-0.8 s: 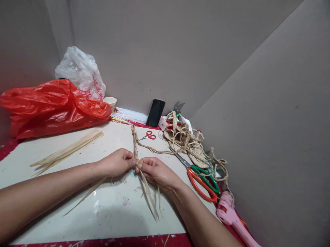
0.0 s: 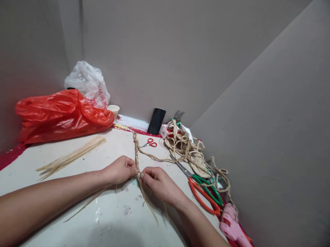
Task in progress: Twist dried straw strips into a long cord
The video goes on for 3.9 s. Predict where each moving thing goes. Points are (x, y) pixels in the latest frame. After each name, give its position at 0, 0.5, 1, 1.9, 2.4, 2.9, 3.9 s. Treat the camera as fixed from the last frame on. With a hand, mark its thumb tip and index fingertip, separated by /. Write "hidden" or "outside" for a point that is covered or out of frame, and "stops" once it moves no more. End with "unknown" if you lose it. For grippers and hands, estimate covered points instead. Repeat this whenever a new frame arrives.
left hand: (139, 172)/(135, 174) (140, 172)/(137, 174) (142, 170)/(137, 170) (143, 168)/(140, 173) (140, 174)/(139, 177) (137, 187)/(141, 183) (143, 171)/(140, 177)
right hand: (142, 174)/(145, 185) (135, 183)/(135, 197) (151, 162)/(149, 169) (140, 168)/(142, 177) (139, 169)/(141, 178) (135, 172)/(141, 183) (138, 174)/(139, 181)

